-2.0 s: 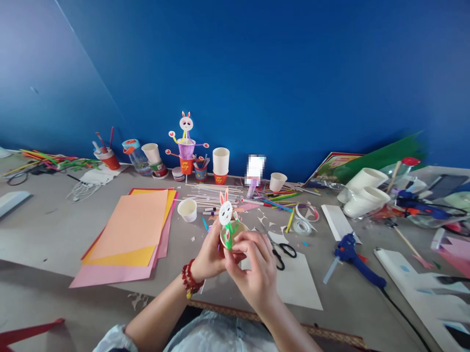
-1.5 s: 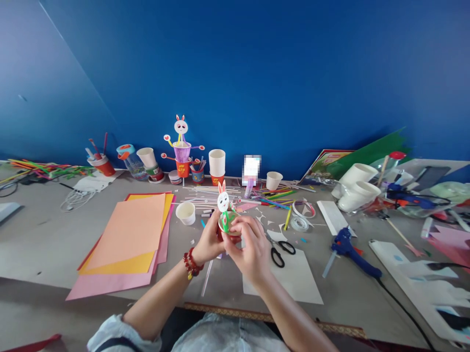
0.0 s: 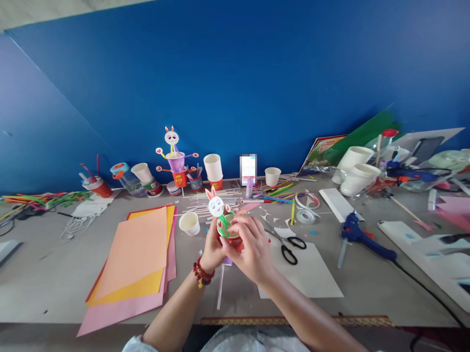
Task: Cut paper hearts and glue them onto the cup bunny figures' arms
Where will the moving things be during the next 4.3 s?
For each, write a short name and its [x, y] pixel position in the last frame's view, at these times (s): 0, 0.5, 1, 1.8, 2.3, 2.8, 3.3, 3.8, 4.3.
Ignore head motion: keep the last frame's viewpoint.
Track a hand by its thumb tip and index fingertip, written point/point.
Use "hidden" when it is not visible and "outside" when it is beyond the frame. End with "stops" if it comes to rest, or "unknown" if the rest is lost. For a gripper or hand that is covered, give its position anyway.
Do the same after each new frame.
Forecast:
red paper cup bunny with green straw arms: [231, 232] [234, 233] [235, 234] [239, 236] [247, 244] [258, 278] [347, 243] [309, 261] [284, 266]
short white paper cup: [189, 224] [189, 224] [189, 224] [189, 224] [189, 224] [189, 224] [191, 225] [192, 226] [177, 224]
left hand: [237, 237]/[230, 218] [239, 245]/[227, 216] [239, 244]/[227, 215] [245, 250]/[229, 215] [215, 228]/[222, 204] [280, 238]/[275, 228] [216, 198]/[214, 189] [177, 210]/[185, 208] [212, 224]/[219, 220]
right hand: [227, 235]/[229, 234] [226, 240]/[238, 207] [228, 239]/[238, 206] [232, 243]/[241, 210] [239, 255]/[250, 214] [261, 297]/[264, 236] [351, 247]/[380, 220] [333, 240]/[275, 223] [305, 236]/[256, 235]

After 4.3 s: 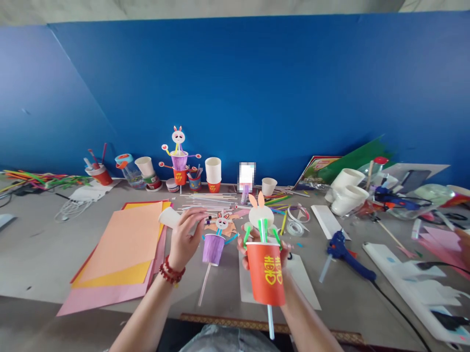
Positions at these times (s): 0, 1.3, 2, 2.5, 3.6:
red paper cup bunny with green straw arms: [266, 266] [237, 246] [238, 247] [240, 246] [243, 245]
left hand: [205, 220]/[211, 216] [233, 263]/[228, 233] [238, 257]/[237, 233] [231, 235]/[238, 232] [227, 266]/[221, 229]
right hand: [288, 240]/[245, 235] [249, 249]/[250, 216] [249, 254]/[254, 219] [241, 254]/[254, 220] [231, 254]/[255, 222]

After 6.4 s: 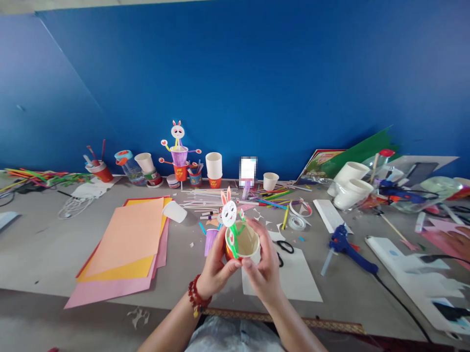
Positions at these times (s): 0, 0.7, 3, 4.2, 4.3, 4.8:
red paper cup bunny with green straw arms: [242, 242] [239, 243] [228, 248] [231, 249] [231, 248] [227, 247]
left hand: [237, 263]/[228, 225] [235, 259]/[226, 226] [205, 239]/[223, 226] [212, 235]/[234, 231] stops
right hand: [244, 257]/[248, 222] [242, 253]/[238, 255] [286, 294]/[282, 295] [240, 257]/[244, 240] [239, 257]/[243, 241] [237, 256]/[241, 238]

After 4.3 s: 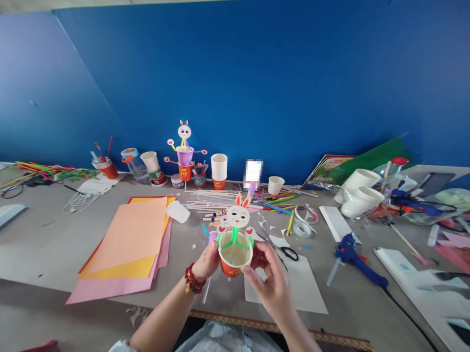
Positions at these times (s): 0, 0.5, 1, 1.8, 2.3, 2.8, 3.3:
red paper cup bunny with green straw arms: [235, 253] [232, 252] [229, 252] [224, 249] [223, 250] [224, 250] [232, 251]
left hand: [216, 238]/[237, 236] [215, 239]/[234, 236] [213, 239]/[231, 235] [207, 235]/[224, 235] [206, 235]/[226, 234] [203, 233]/[230, 236] [214, 235]/[235, 239]
right hand: [243, 263]/[248, 246] [241, 262]/[246, 243] [243, 261]/[246, 241] [246, 251]/[241, 245] [244, 260]/[242, 257] [226, 274]/[226, 271] [231, 275]/[228, 278]

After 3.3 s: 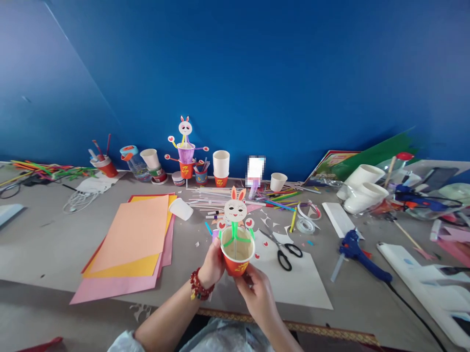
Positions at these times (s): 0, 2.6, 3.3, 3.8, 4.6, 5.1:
red paper cup bunny with green straw arms: [237, 249] [238, 250] [253, 274] [253, 268] [250, 264] [246, 260]
left hand: [219, 234]/[240, 237] [214, 237]/[237, 230] [227, 263]/[243, 248] [227, 258]/[248, 245] [228, 250]/[247, 241] [224, 245]/[240, 241]
right hand: [236, 273]/[234, 276] [238, 278]/[236, 279] [264, 250]/[263, 249] [264, 250]/[265, 252] [259, 240]/[257, 241] [261, 243]/[257, 226]

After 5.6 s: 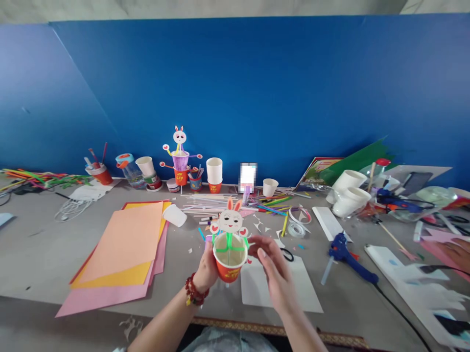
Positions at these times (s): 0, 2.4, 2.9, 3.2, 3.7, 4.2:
left hand: [206, 238]/[230, 240] [213, 242]/[227, 237] [215, 247]/[229, 236] [214, 247]/[230, 236] [211, 240]/[231, 233] unknown
right hand: [258, 250]/[251, 240] [251, 252]/[255, 230] [242, 250]/[240, 241] [241, 250]/[240, 240] [249, 251]/[245, 239] [236, 271]/[241, 236]

